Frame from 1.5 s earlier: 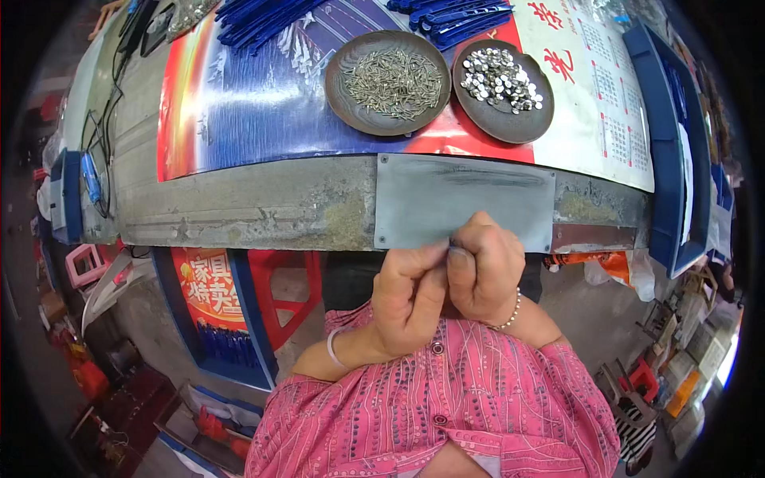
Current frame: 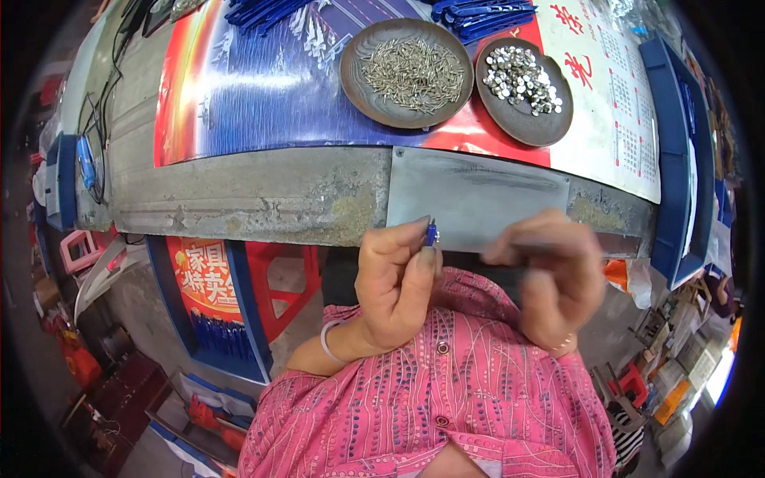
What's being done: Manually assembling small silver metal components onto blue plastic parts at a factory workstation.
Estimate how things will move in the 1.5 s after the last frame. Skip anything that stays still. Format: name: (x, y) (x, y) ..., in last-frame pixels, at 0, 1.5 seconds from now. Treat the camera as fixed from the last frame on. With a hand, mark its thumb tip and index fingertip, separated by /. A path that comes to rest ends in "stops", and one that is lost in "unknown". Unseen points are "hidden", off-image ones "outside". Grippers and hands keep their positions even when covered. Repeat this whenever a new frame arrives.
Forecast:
blue plastic strip part: (430, 234) (564, 283)
left hand: (433, 258)/(420, 221) (475, 284)/(480, 252)

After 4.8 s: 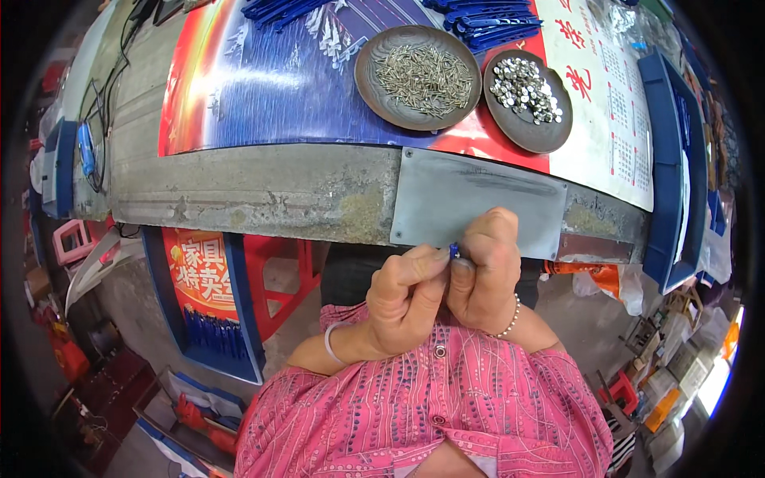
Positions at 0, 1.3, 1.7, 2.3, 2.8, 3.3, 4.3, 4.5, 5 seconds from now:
blue plastic strip part: (454, 250) (441, 254) (444, 259) (440, 268) (435, 245) (404, 243) hidden hidden hidden
left hand: (438, 274)/(439, 256) (427, 278)/(422, 262) (433, 281)/(433, 266) (424, 283)/(425, 262) (420, 266)/(419, 247) (386, 272)/(380, 245) (191, 323)/(189, 317) (186, 275)/(182, 265) (344, 8)/outside
right hand: (439, 251)/(457, 245) (440, 257)/(453, 247) (446, 259)/(456, 251) (436, 263)/(443, 257) (436, 251)/(442, 244) (415, 241)/(414, 230) (393, 292)/(401, 276) (455, 252)/(456, 244) (516, 239)/(516, 232)

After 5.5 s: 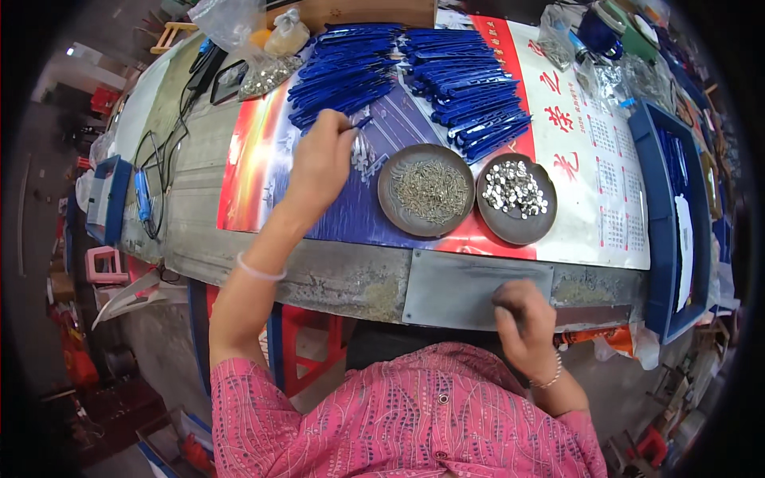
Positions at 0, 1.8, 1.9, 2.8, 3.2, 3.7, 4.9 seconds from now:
blue plastic strip part: (360, 124) (426, 324) (427, 325) (443, 338) (433, 330) (437, 333) (428, 320)
small silver metal pin: hidden (445, 207) (445, 211) (447, 325) (439, 330) hidden hidden
left hand: (354, 136)/(346, 130) (417, 331)/(417, 319) (417, 331)/(418, 320) (422, 344)/(434, 332) (422, 345)/(428, 335) (427, 348)/(433, 337) (423, 331)/(426, 313)
right hand: (498, 310)/(502, 301) (454, 201)/(455, 193) (454, 207)/(456, 199) (454, 331)/(463, 322) (451, 341)/(457, 324) (458, 354)/(461, 337) (516, 240)/(519, 221)

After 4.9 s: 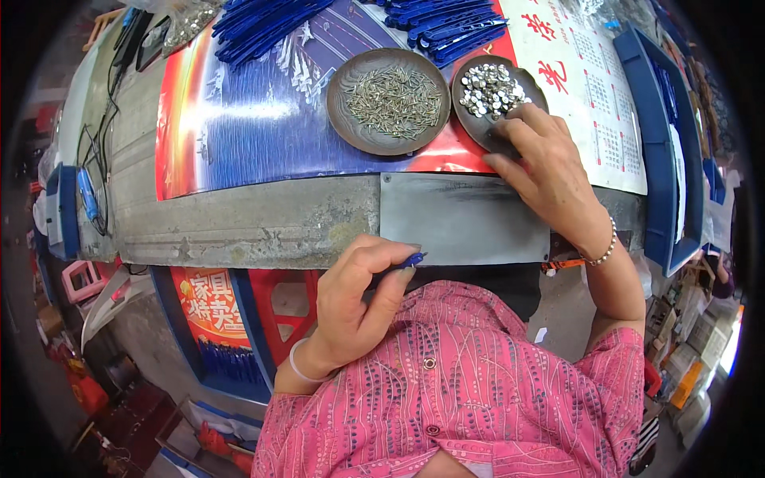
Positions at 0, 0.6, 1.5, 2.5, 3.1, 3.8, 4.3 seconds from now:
blue plastic strip part: (410, 261) (427, 241) (451, 251) (463, 263) (467, 256) (452, 271) (456, 262)
small round silver cap: hidden hidden (457, 254) hidden (473, 260) (466, 262) (461, 263)
left hand: (406, 275)/(406, 252) (420, 259)/(425, 231) (441, 275)/(448, 244) (449, 286)/(453, 261) (454, 286)/(462, 259) (442, 290)/(438, 267) (446, 284)/(438, 266)
right hand: (504, 155)/(504, 132) (499, 237)/(504, 228) (453, 264)/(472, 251) (437, 272)/(455, 256) (452, 257)/(466, 245) (468, 254)/(528, 181) (437, 279)/(460, 261)

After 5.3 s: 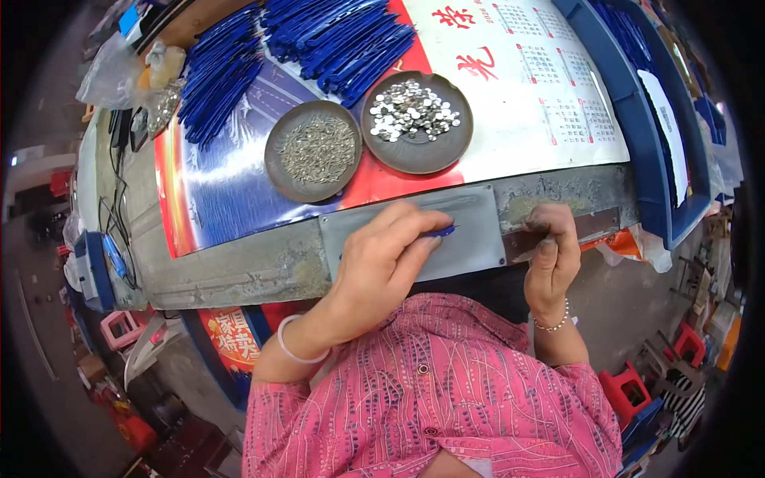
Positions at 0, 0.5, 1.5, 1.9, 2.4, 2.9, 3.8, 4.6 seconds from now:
blue plastic strip part: (440, 232) (428, 211) (420, 236) (425, 254) (414, 274) (408, 262) (403, 265) (394, 267)
left hand: (426, 241)/(439, 222) (424, 224)/(443, 207) (407, 245)/(422, 229) (412, 280)/(404, 242) (410, 296)/(400, 265) (404, 285)/(393, 260) (395, 289)/(386, 266) (386, 287)/(377, 271)
right hand: (546, 239)/(535, 224) (536, 245)/(533, 224) (479, 257)/(484, 243) (417, 272)/(443, 258) (418, 266)/(434, 241) (426, 243)/(425, 229) (393, 281)/(414, 269) (387, 286)/(402, 270)

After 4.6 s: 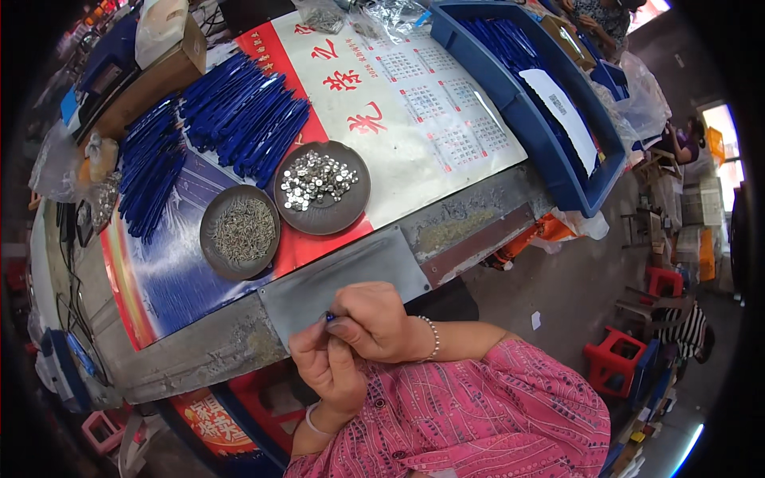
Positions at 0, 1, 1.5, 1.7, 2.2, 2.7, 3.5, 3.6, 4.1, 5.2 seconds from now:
blue plastic strip part: (330, 318) (322, 321) (338, 314) (336, 306) (320, 310) (344, 316) (255, 463) (257, 463) hidden hidden
left hand: (330, 337)/(318, 325) (323, 341)/(305, 320) (340, 335)/(324, 317) (340, 331)/(331, 314) (321, 330)/(309, 305) (338, 335)/(329, 315) (252, 461)/(249, 460) (255, 461)/(252, 460) (225, 457)/(222, 453) (172, 195)/(167, 191)
right hand: (327, 334)/(337, 319) (318, 335)/(329, 312) (334, 310)/(335, 293) (336, 304)/(338, 297) (330, 311)/(331, 300) (353, 300)/(352, 294) (324, 322)/(335, 322) (325, 325)/(337, 325) (346, 315)/(347, 314) (385, 276)/(385, 270)

